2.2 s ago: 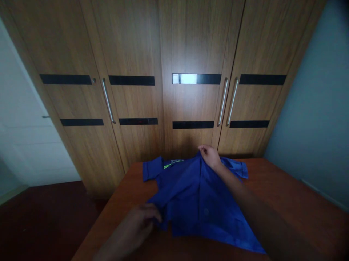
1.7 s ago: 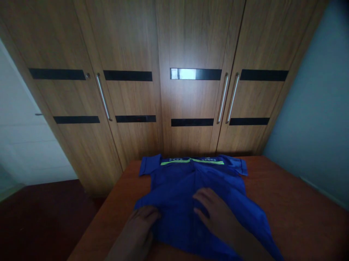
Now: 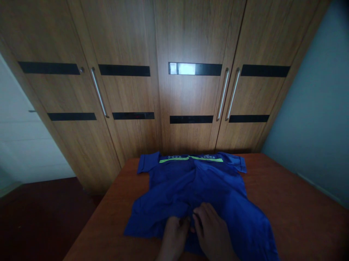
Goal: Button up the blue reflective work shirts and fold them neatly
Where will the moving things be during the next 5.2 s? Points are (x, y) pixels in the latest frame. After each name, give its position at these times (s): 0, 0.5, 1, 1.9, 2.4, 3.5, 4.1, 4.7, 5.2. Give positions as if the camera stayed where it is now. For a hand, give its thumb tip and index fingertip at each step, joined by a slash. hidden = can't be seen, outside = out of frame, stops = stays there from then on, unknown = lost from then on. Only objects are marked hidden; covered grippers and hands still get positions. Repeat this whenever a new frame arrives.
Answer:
left hand: (191, 216)/(194, 223) (187, 219)/(190, 228) (153, 210)/(153, 214) (175, 214)/(183, 198) (190, 206)/(198, 198) (187, 206)/(197, 208) (153, 192)/(163, 187) (184, 195)/(188, 188) (184, 191)/(189, 195)
right hand: (198, 215)/(194, 219) (214, 199)/(209, 199) (223, 199)/(216, 188) (198, 200)/(194, 199) (201, 199)/(196, 196) (199, 205)/(193, 199) (224, 186)/(217, 181) (196, 193)/(190, 185) (194, 192)/(189, 194)

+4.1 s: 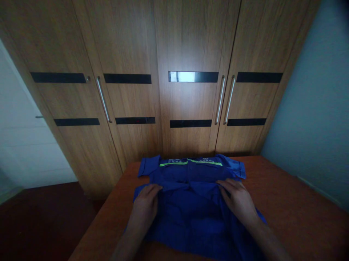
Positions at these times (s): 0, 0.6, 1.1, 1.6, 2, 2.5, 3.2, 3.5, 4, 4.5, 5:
left hand: (154, 194)/(164, 189) (184, 196)/(188, 190) (184, 193)/(189, 197) (186, 195)/(191, 201) (173, 184)/(177, 182) (165, 192)/(165, 198) (183, 196)/(185, 190) (183, 194)/(187, 190) (180, 193)/(187, 194) (181, 194)/(187, 194) (182, 194)/(190, 193)
right hand: (222, 187)/(216, 182) (195, 195)/(190, 187) (194, 194)/(189, 196) (195, 193)/(189, 191) (209, 183)/(204, 179) (213, 188)/(207, 186) (194, 194)/(187, 190) stops

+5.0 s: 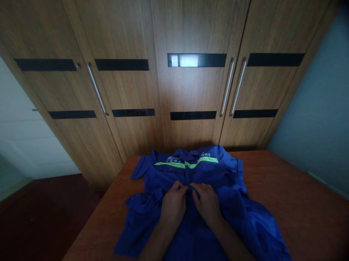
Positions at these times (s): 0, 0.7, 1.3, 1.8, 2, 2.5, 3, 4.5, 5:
blue work shirt with reflective stripe: (191, 207) (189, 203) (188, 202) (188, 204) (188, 204) (188, 204) (188, 204) (198, 198) (182, 187)
left hand: (183, 192)/(191, 191) (157, 189)/(163, 189) (181, 189)/(185, 181) (178, 190)/(185, 188) (178, 190)/(186, 187) (179, 192)/(186, 188) (178, 191)/(187, 187) (141, 173)/(142, 168) (180, 189)/(171, 167)
right hand: (195, 190)/(189, 186) (215, 184)/(211, 179) (190, 187)/(184, 185) (191, 191)/(184, 191) (190, 189)/(185, 190) (190, 189)/(186, 191) (193, 188)/(187, 189) (246, 165)/(246, 160) unknown

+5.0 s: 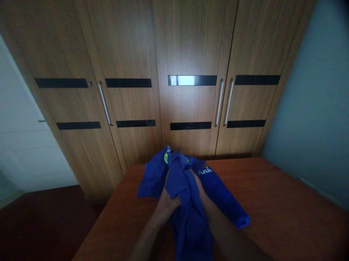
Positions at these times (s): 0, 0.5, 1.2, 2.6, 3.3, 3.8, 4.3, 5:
blue work shirt with reflective stripe: (183, 190) (148, 182) (130, 183) stops
dark blue work shirt with wide reflective stripe: (222, 194) (222, 194) (204, 208) (196, 211) (190, 213) stops
left hand: (180, 192)/(172, 173) (140, 175)/(136, 162) (144, 182)/(144, 168) (182, 204)/(175, 182) (166, 191)/(167, 186) (166, 194)/(167, 196) (173, 196)/(182, 194) (160, 191)/(156, 187)

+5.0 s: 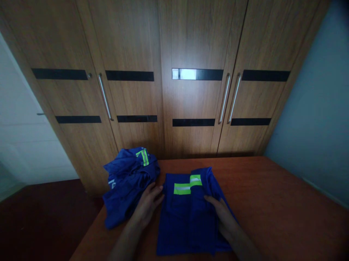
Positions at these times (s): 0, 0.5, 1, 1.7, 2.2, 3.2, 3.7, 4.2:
dark blue work shirt with wide reflective stripe: (192, 212) (193, 211) (192, 204) (193, 210) (198, 209) (193, 203) (189, 201) (190, 202)
left hand: (163, 187)/(158, 183) (176, 195)/(178, 187) unknown
right hand: (206, 195)/(203, 190) (206, 195)/(203, 191) (228, 185)/(223, 183) (246, 220)/(232, 207) (241, 181)/(236, 177) (224, 186)/(223, 182) (232, 179)/(229, 180) unknown

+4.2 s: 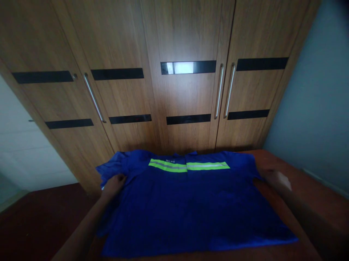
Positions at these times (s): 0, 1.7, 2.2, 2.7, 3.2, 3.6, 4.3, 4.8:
left hand: (128, 176)/(127, 182) (168, 239)/(185, 227) unknown

